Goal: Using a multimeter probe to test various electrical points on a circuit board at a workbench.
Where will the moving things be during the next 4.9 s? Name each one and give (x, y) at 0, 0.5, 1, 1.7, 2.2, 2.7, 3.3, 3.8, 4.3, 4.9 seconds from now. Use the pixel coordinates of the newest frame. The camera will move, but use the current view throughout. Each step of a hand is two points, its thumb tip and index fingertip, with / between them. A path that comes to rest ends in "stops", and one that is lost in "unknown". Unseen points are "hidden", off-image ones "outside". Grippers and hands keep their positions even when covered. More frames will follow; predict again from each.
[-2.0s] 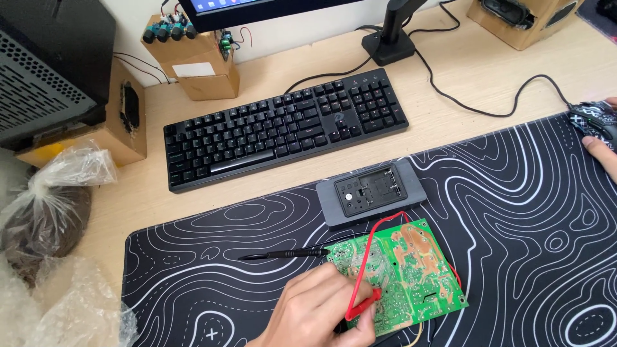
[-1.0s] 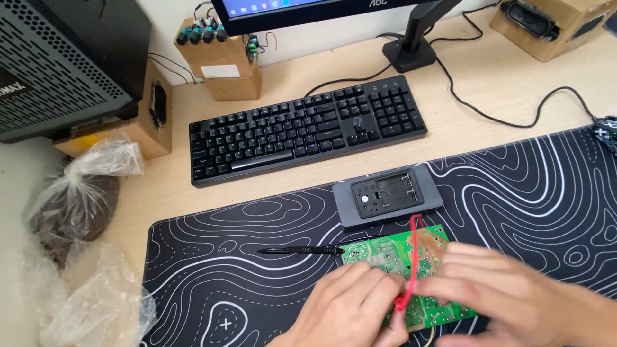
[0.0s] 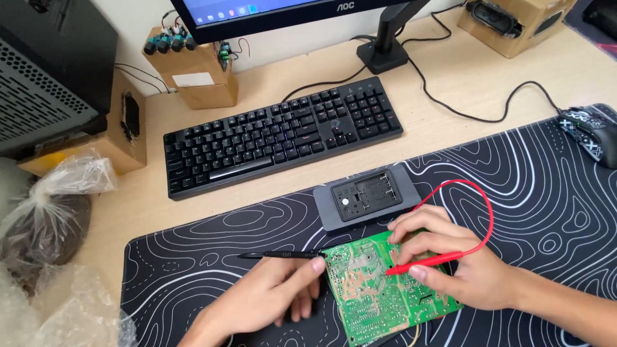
red multimeter probe: (424, 263) (423, 273) (421, 276) (444, 238) (462, 261) (468, 322) (470, 310) (452, 299) (424, 306) (418, 308)
black multimeter probe: (288, 254) (297, 234) (296, 234) (294, 239) (288, 241) (293, 242) (292, 237) (291, 237) (295, 232) (294, 237)
left hand: (324, 261)/(316, 302) (325, 244)/(322, 288) (324, 248)/(322, 284) (323, 250)/(320, 289) (324, 249)/(319, 300) (325, 249)/(311, 302) (326, 249)/(318, 295) (325, 248)/(318, 299) stops
right hand: (410, 271)/(399, 269) (410, 283)/(399, 285) (406, 285)/(397, 287) (426, 244)/(423, 249) (443, 268)/(432, 266) (448, 317)/(436, 303) (447, 299)/(437, 301) (428, 300)/(424, 299) (409, 318)/(393, 309) (402, 328)/(388, 319)

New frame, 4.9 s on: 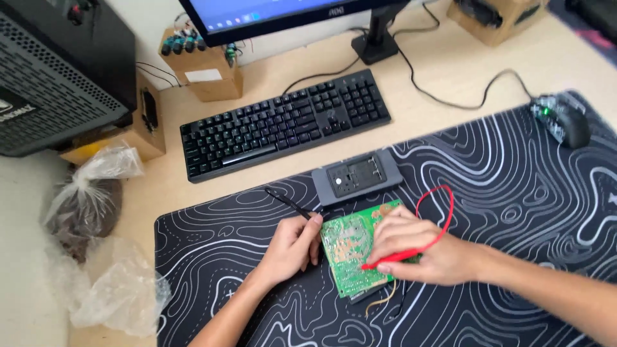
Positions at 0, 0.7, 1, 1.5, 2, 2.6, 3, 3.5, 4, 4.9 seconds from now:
red multimeter probe: (391, 258) (386, 261) (387, 261) (383, 259) (381, 261) (382, 252) (390, 238) (400, 220) (410, 206) (425, 204)
black multimeter probe: (295, 207) (293, 204) (294, 204) (295, 204) (293, 212) (291, 217) (290, 221) (287, 219) stops
right hand: (378, 273)/(368, 267) (375, 275)/(361, 267) (373, 272)/(361, 264) (371, 265)/(360, 259) (374, 267)/(358, 257) (374, 258)/(360, 251) (383, 242)/(367, 237) (394, 222)/(378, 219) (404, 210)/(389, 206) (416, 206)/(405, 214)

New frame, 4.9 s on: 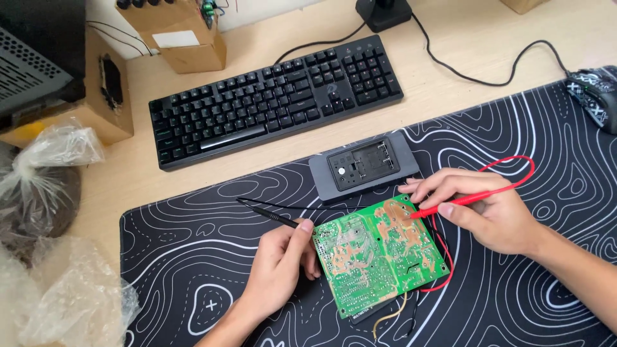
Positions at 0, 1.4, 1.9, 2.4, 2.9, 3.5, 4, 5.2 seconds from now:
red multimeter probe: (450, 204) (432, 224) (433, 227) (433, 220) (421, 225) (414, 224) (424, 213) (454, 207)
right hand: (439, 206)/(424, 215) (423, 227)/(411, 237) (423, 228)/(410, 236) (423, 222)/(408, 233) (412, 229)/(394, 232) (408, 232)/(389, 224) (416, 219)/(397, 212) (440, 207)/(429, 221)

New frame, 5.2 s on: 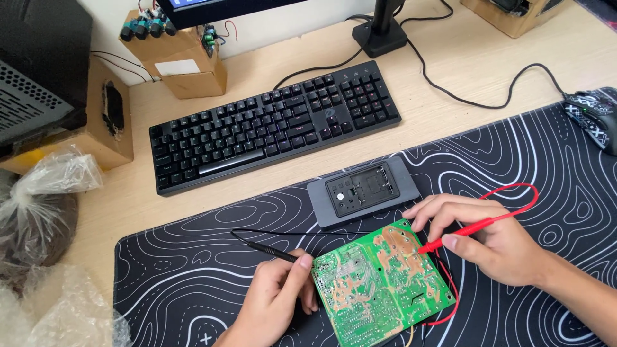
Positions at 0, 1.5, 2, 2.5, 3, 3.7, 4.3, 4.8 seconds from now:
red multimeter probe: (456, 235) (443, 256) (442, 259) (427, 261) (427, 256) (431, 241) (454, 236) (460, 251)
right hand: (442, 236)/(431, 250) (429, 261)/(416, 273) (428, 266)/(416, 275) (419, 273)/(400, 269) (420, 264)/(398, 256) (422, 248)/(403, 242) (435, 241)/(425, 247) (442, 256)/(434, 265)

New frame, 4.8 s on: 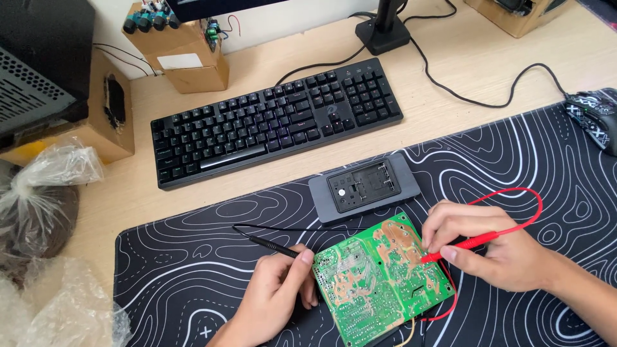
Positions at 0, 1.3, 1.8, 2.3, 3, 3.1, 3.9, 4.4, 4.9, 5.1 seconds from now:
red multimeter probe: (460, 247) (451, 242) (444, 240) (444, 232) (462, 237) (462, 239) (440, 244) (441, 239) (449, 233) (456, 235)
right hand: (442, 252)/(433, 261) (434, 248)/(423, 252) (429, 245)/(415, 241) (429, 234)/(417, 230) (441, 236)/(439, 247) (442, 238)/(439, 248) (425, 252)/(409, 244) (425, 244)/(409, 237) (433, 233)/(422, 233) (438, 233)/(432, 240)

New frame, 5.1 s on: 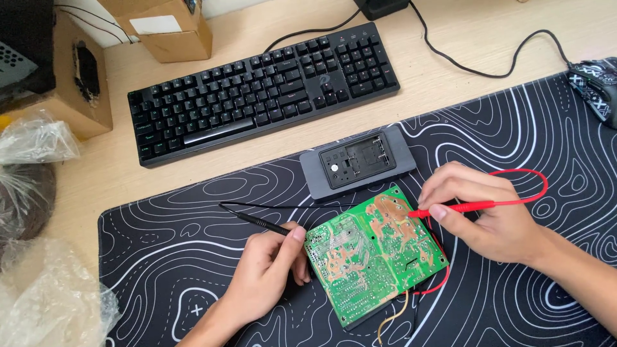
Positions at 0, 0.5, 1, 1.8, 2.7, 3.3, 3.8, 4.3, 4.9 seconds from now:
red multimeter probe: (452, 209) (454, 220) (442, 222) (449, 210) (460, 220) (445, 223) (436, 217) (453, 211) (462, 227)
right hand: (433, 207)/(427, 214) (434, 221)/(424, 227) (425, 224)/(411, 221) (431, 209)/(421, 210) (440, 219)/(432, 224) (425, 227)/(415, 224) (421, 222)/(408, 212) (434, 208)/(426, 212) (441, 224)/(440, 233)

